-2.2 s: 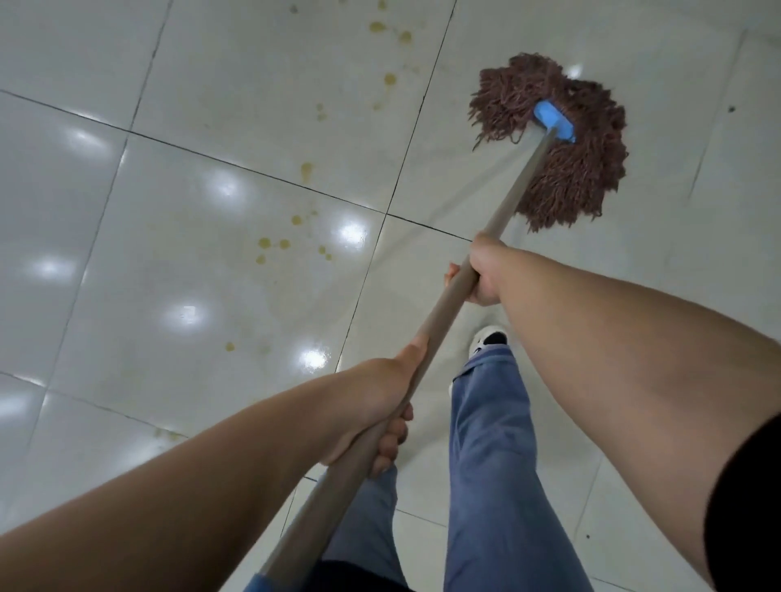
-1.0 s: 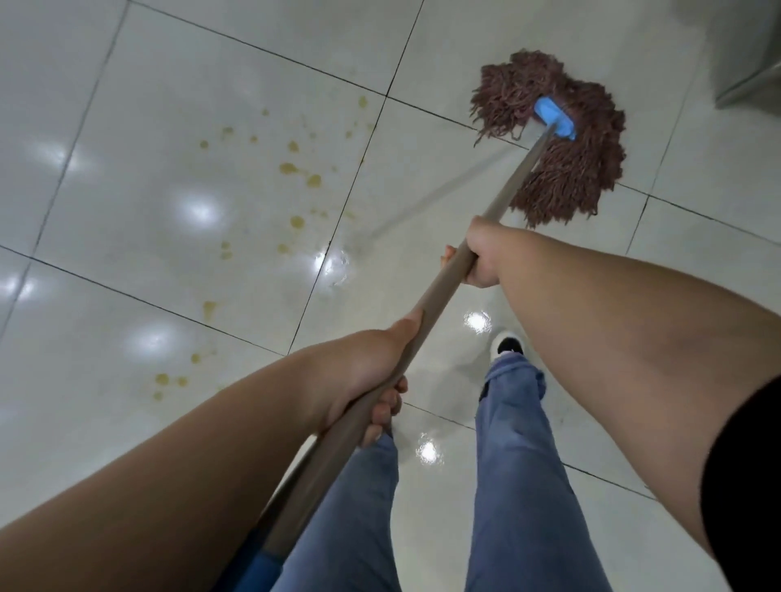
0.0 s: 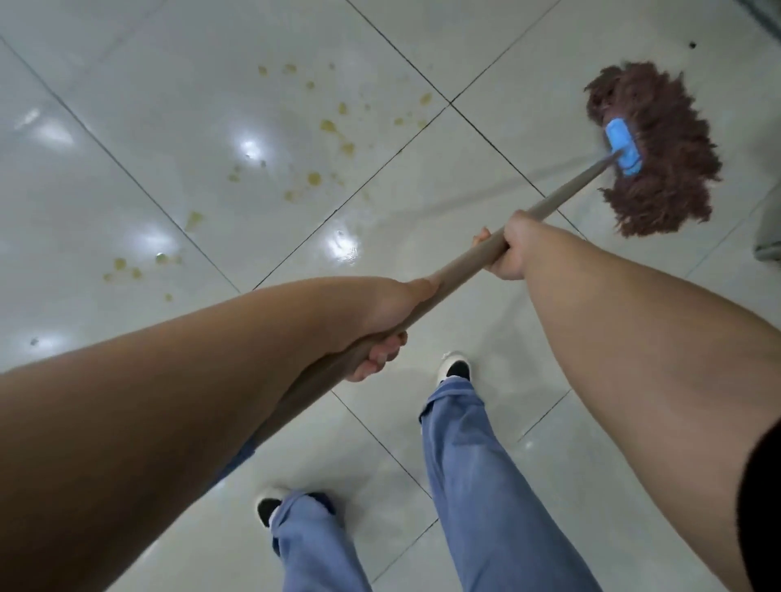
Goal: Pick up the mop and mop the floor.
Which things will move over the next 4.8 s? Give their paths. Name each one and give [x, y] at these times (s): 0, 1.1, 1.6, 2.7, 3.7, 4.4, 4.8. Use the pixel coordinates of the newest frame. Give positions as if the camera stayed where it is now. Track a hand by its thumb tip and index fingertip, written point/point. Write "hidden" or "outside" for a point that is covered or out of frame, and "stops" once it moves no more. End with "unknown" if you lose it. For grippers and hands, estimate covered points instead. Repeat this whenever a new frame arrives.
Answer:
brown string mop with blue grip: [541, 210] [42, 434] [242, 108] outside outside outside outside
left hand: [442, 279]/[398, 335] outside [143, 193]/[88, 239] outside outside outside outside
right hand: [507, 218]/[490, 235] [133, 402]/[101, 435] [297, 138]/[275, 156] outside [32, 119]/[5, 116] outside outside

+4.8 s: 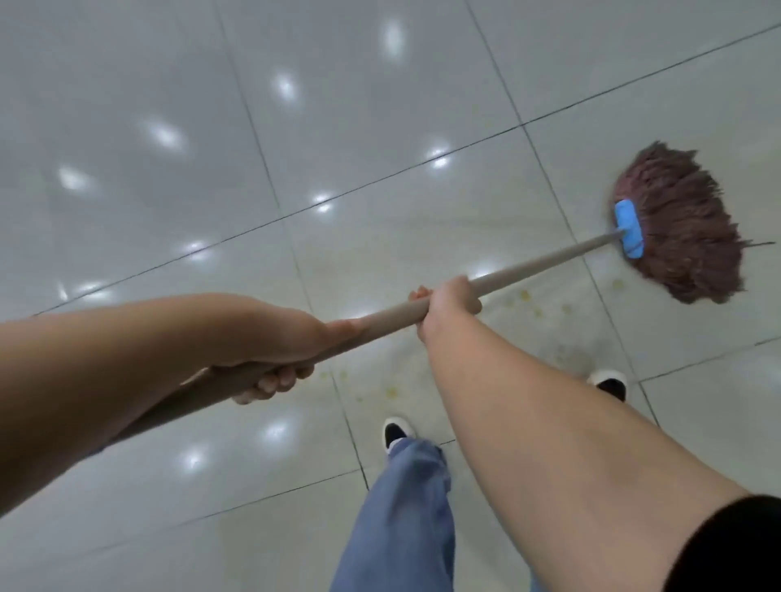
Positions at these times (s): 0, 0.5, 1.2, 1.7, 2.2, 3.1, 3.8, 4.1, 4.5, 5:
brown string mop with blue grip: [488, 283] [643, 233] outside [572, 285] [166, 444] [468, 314] [14, 408] outside [88, 415] [262, 418]

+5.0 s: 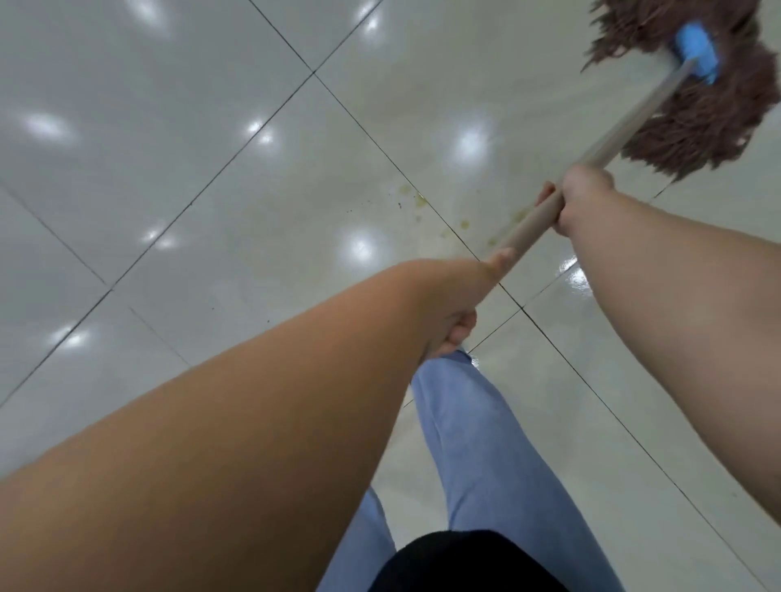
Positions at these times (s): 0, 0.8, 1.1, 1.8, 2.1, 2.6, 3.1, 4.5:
brown string mop with blue grip: [602, 154] outside outside [253, 314] [137, 395] outside outside outside
left hand: [514, 250]/[483, 311] outside outside [148, 439]/[117, 502] [7, 512]/outside outside outside [563, 71]/[535, 124]
right hand: [565, 185]/[561, 167] outside/[42, 569] [38, 575]/[67, 552] [287, 315]/[286, 306] [182, 370]/[205, 352] outside outside [588, 51]/[571, 66]

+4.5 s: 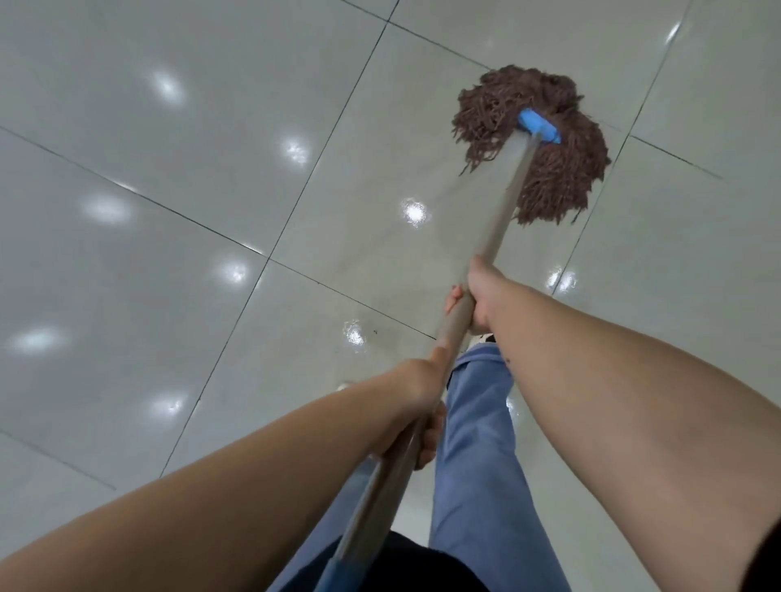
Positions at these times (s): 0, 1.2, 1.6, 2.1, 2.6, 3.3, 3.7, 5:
brown string mop with blue grip: [489, 247] outside outside outside outside outside outside outside
left hand: [446, 345]/[441, 407] outside outside unknown
right hand: [463, 260]/[455, 280] outside outside unknown

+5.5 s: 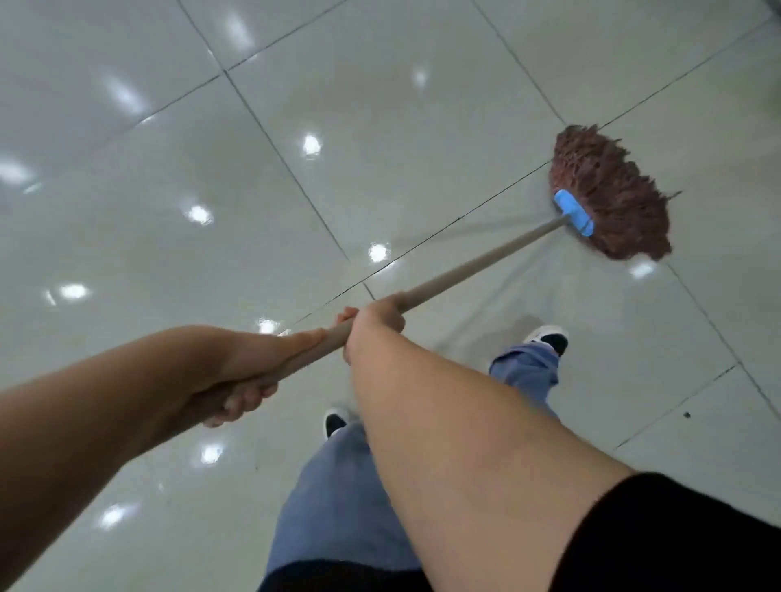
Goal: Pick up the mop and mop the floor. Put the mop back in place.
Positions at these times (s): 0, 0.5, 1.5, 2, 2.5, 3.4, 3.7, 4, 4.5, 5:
brown string mop with blue grip: [421, 294] [321, 396] [426, 505] outside outside hidden hidden hidden hidden hidden
left hand: [343, 333]/[278, 401] [207, 474]/[130, 562] [352, 591]/outside outside unknown

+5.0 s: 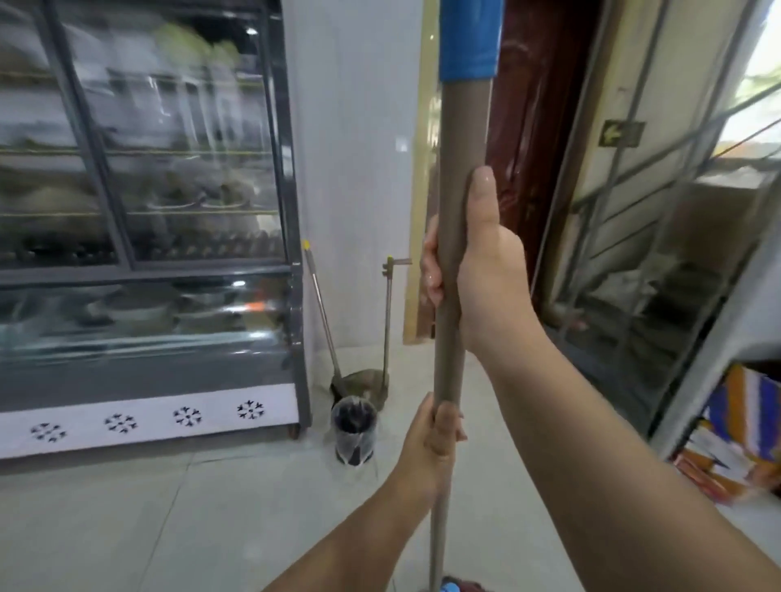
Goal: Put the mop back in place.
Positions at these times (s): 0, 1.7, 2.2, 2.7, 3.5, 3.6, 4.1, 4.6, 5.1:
brown string mop with blue grip: [448, 372] hidden hidden hidden [365, 180] [359, 185] [352, 180] [350, 164] [340, 202]

